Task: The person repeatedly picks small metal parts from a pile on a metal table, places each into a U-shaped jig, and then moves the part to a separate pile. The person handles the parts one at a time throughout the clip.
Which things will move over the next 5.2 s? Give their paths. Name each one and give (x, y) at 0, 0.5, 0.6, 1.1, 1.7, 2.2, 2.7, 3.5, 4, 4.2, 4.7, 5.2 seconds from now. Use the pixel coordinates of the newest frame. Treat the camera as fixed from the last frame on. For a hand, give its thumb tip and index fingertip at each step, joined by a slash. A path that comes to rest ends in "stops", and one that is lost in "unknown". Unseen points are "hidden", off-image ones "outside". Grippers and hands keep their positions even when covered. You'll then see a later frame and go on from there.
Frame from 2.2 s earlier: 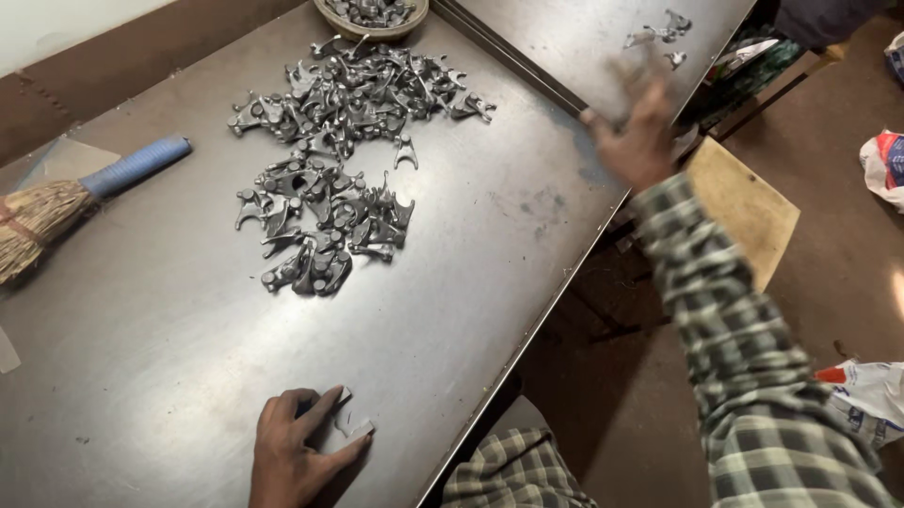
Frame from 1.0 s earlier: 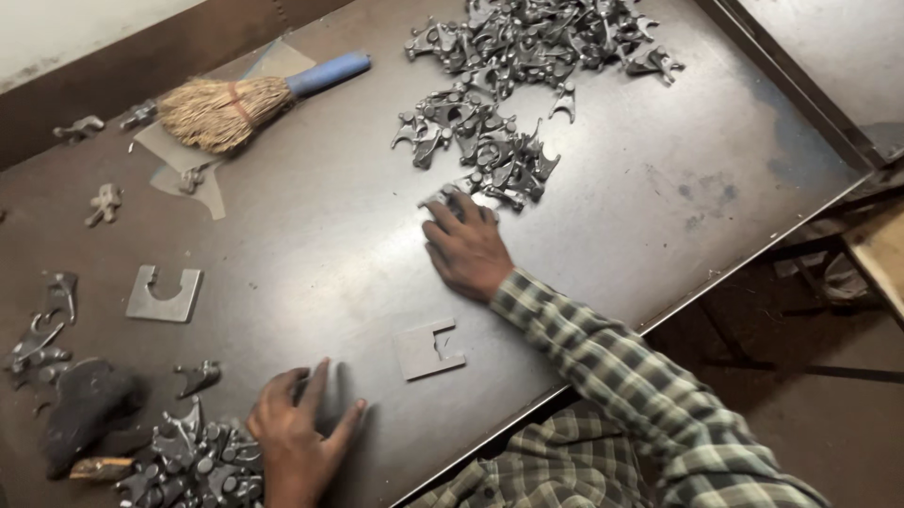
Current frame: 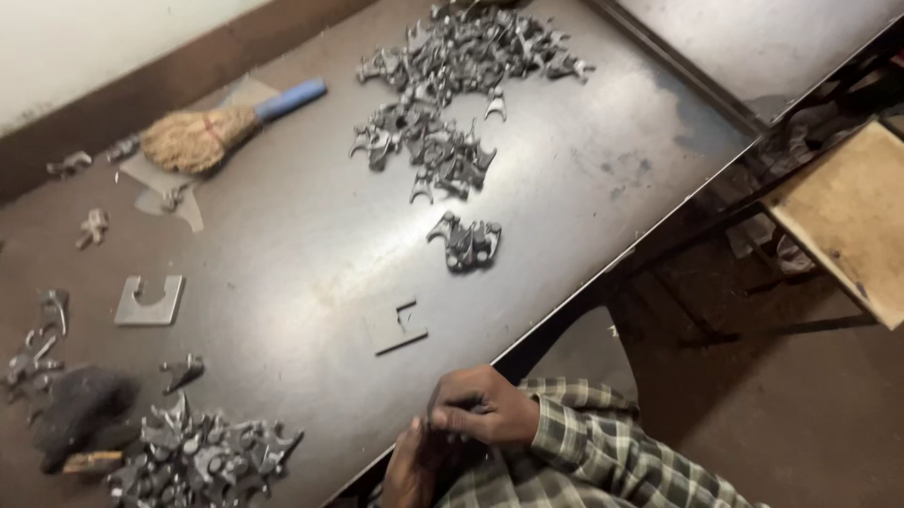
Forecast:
small U-shaped metal jig: (397, 329) (397, 329) (397, 329) (400, 322) (402, 320) (409, 317) (407, 317) (403, 316) (403, 317) (402, 315) (393, 309) (393, 309)
metal shift fork: hidden hidden hidden (463, 237) (454, 284) (436, 289) (435, 296) (431, 296) (427, 299) (430, 296) (447, 304) (446, 301)
left hand: (419, 419)/(445, 402) (435, 420)/(418, 384) (418, 405)/(397, 365) (418, 340)/(383, 293) (415, 335)/(384, 295) (418, 334)/(395, 296) (420, 337)/(400, 295) (420, 336)/(400, 294) (420, 338)/(402, 297) (419, 339)/(401, 296) (437, 327)/(416, 295) (426, 307)/(417, 301)
right hand: (442, 417)/(444, 425) (458, 342)/(462, 327) (457, 343)/(461, 324) (459, 257)/(454, 223) (455, 292)/(455, 277) (445, 299)/(440, 274) (443, 304)/(436, 282) (444, 303)/(435, 282) (436, 302)/(428, 282) (440, 299)/(432, 279) (455, 312)/(450, 299) (456, 318)/(455, 301)

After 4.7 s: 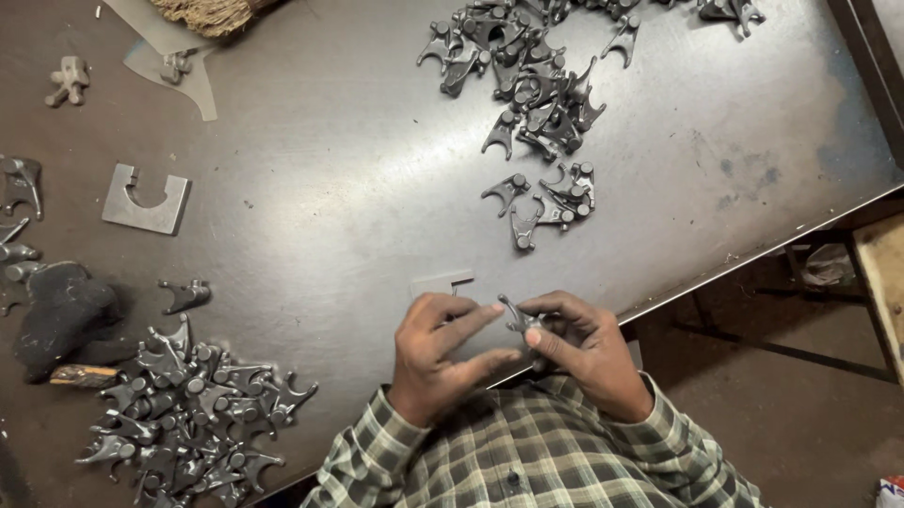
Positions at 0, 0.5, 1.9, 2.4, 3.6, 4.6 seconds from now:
metal shift fork: (520, 319) (527, 327) (521, 319) (510, 328) (516, 311) (507, 292)
left hand: (508, 355)/(491, 309) (508, 340)/(499, 329) (497, 337)/(490, 317) (498, 342)/(493, 325) (497, 326)/(483, 317) (465, 331)/(448, 271)
right hand: (530, 335)/(521, 312) (530, 344)/(530, 319) (527, 335)/(527, 311) (519, 340)/(513, 327) (523, 322)/(528, 304) (508, 303)/(511, 276)

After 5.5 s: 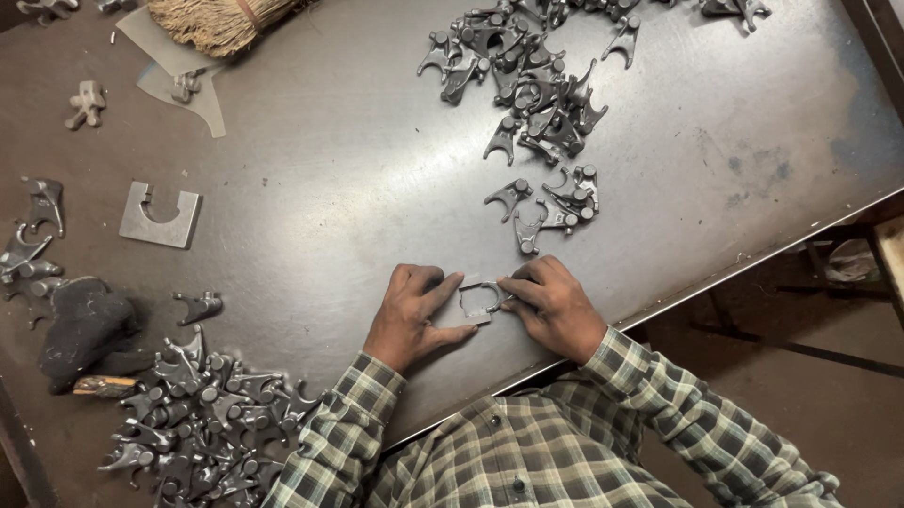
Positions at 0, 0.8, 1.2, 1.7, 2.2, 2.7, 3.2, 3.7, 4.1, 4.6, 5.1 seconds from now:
metal shift fork: (500, 296) (515, 293) (521, 267) (468, 308) hidden hidden hidden hidden hidden hidden hidden
metal shift fork: (528, 233) (528, 233) (528, 233) (528, 233) (520, 284) (505, 296) (567, 280) hidden hidden hidden hidden
metal shift fork: (557, 217) (557, 217) (557, 217) (557, 217) (557, 217) (557, 217) (557, 217) (512, 286) (499, 295) (511, 300) (522, 306)
metal shift fork: (508, 196) (508, 196) (508, 196) (508, 196) (508, 196) (508, 196) (508, 196) (508, 196) (508, 196) (509, 199) (502, 296)
right hand: (507, 304)/(501, 281) (512, 302)/(514, 274) (512, 281)/(517, 255) (439, 300)/(447, 282) (535, 286)/(535, 266) (512, 307)/(511, 283) (555, 267)/(561, 243) (526, 295)/(525, 269) (514, 303)/(511, 281) (535, 210)/(525, 188) (527, 306)/(516, 280)

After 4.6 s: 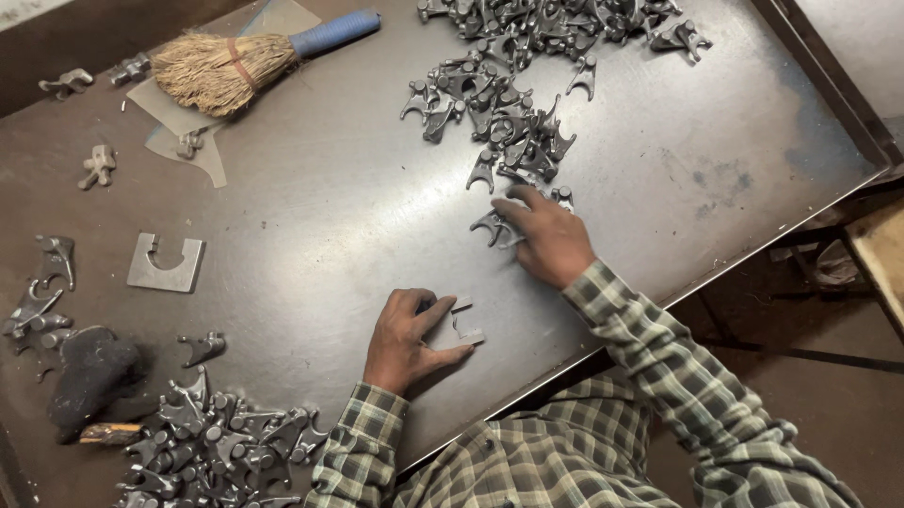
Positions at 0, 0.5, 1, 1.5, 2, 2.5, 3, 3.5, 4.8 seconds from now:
metal shift fork: (493, 224) (493, 315) (488, 317) hidden hidden hidden hidden hidden hidden
metal shift fork: (555, 226) (555, 226) (555, 226) (555, 226) (561, 258) (516, 293) (484, 319) hidden hidden
metal shift fork: hidden hidden hidden hidden (544, 228) (544, 228) (544, 228) (533, 252) (601, 221)
left hand: (468, 352)/(450, 303) (466, 352)/(450, 302) (464, 350)/(460, 308) (469, 349)/(469, 310) (468, 346)/(453, 297) stops
right hand: (517, 232)/(506, 213) (517, 323)/(505, 299) (530, 329)/(505, 300) (818, 104)/(886, 45) (565, 264)/(572, 252) (524, 305)/(520, 271) (498, 326)/(489, 304) (534, 270)/(538, 244) (596, 225)/(577, 206)

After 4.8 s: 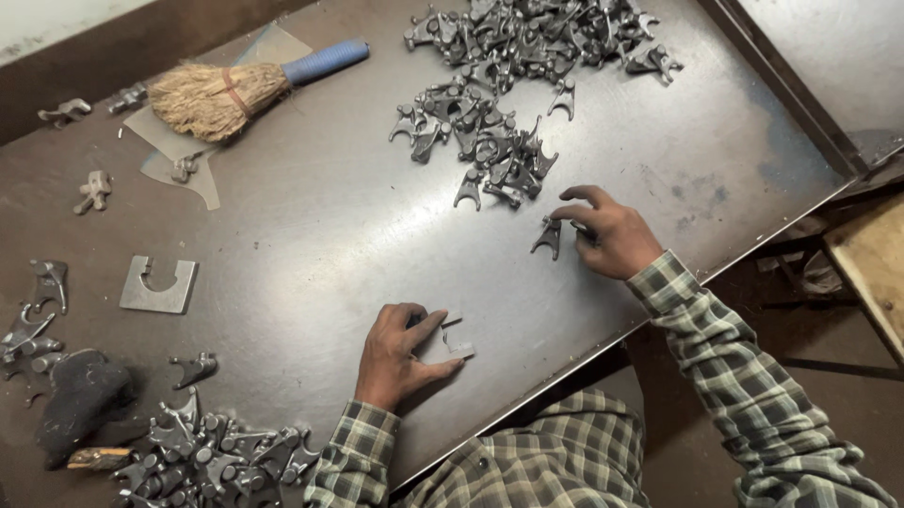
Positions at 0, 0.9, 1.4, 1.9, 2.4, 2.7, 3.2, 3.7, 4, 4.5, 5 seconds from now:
metal shift fork: (548, 236) (494, 325) (471, 331) (810, 78) hidden hidden hidden hidden hidden hidden hidden
large bunch of metal forks: (438, 123) (438, 123) (438, 123) (438, 123) (438, 123) (429, 119) (479, 219) (481, 228) stops
metal shift fork: hidden hidden hidden hidden hidden hidden hidden (518, 277) (502, 321) (475, 332) (476, 331)
right hand: (579, 239)/(560, 220) (508, 336)/(495, 312) (488, 335)/(475, 314) (778, 138)/(801, 110) (443, 122)/(458, 79) (374, 131)/(398, 111) (458, 255)/(446, 226) (509, 287)/(517, 268) (509, 332)/(509, 308) (486, 340)/(481, 322) (489, 344)/(484, 313)

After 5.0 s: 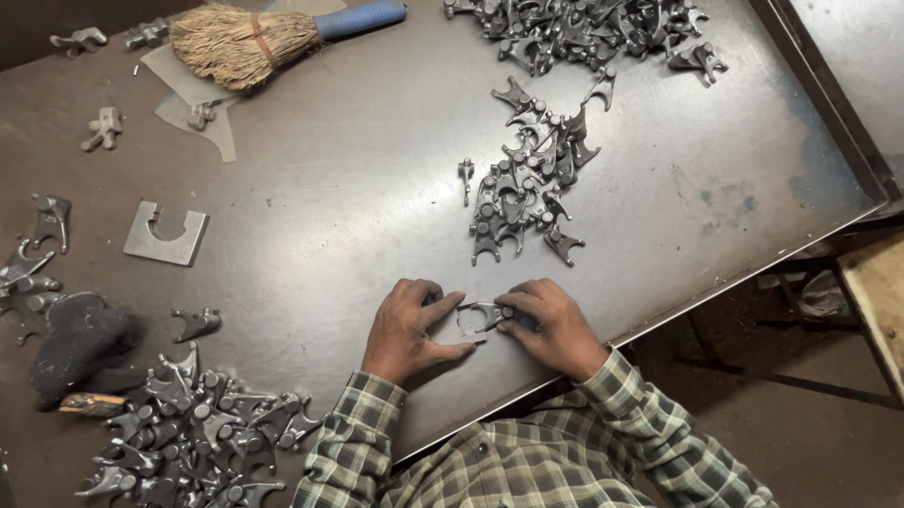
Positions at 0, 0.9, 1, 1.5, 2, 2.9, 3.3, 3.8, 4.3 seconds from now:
metal shift fork: (562, 244) (555, 262) (540, 281) (496, 313) (550, 296) hidden hidden hidden hidden
metal shift fork: hidden hidden hidden hidden hidden (532, 296) (512, 304) (498, 317) (585, 249)
right hand: (503, 330)/(502, 297) (565, 278)/(568, 254) (549, 294)/(550, 267) (502, 323)/(501, 300) (544, 300)/(535, 273) (550, 318)/(548, 286) (523, 319)/(520, 290) (518, 328)/(504, 296) (583, 241)/(571, 226)

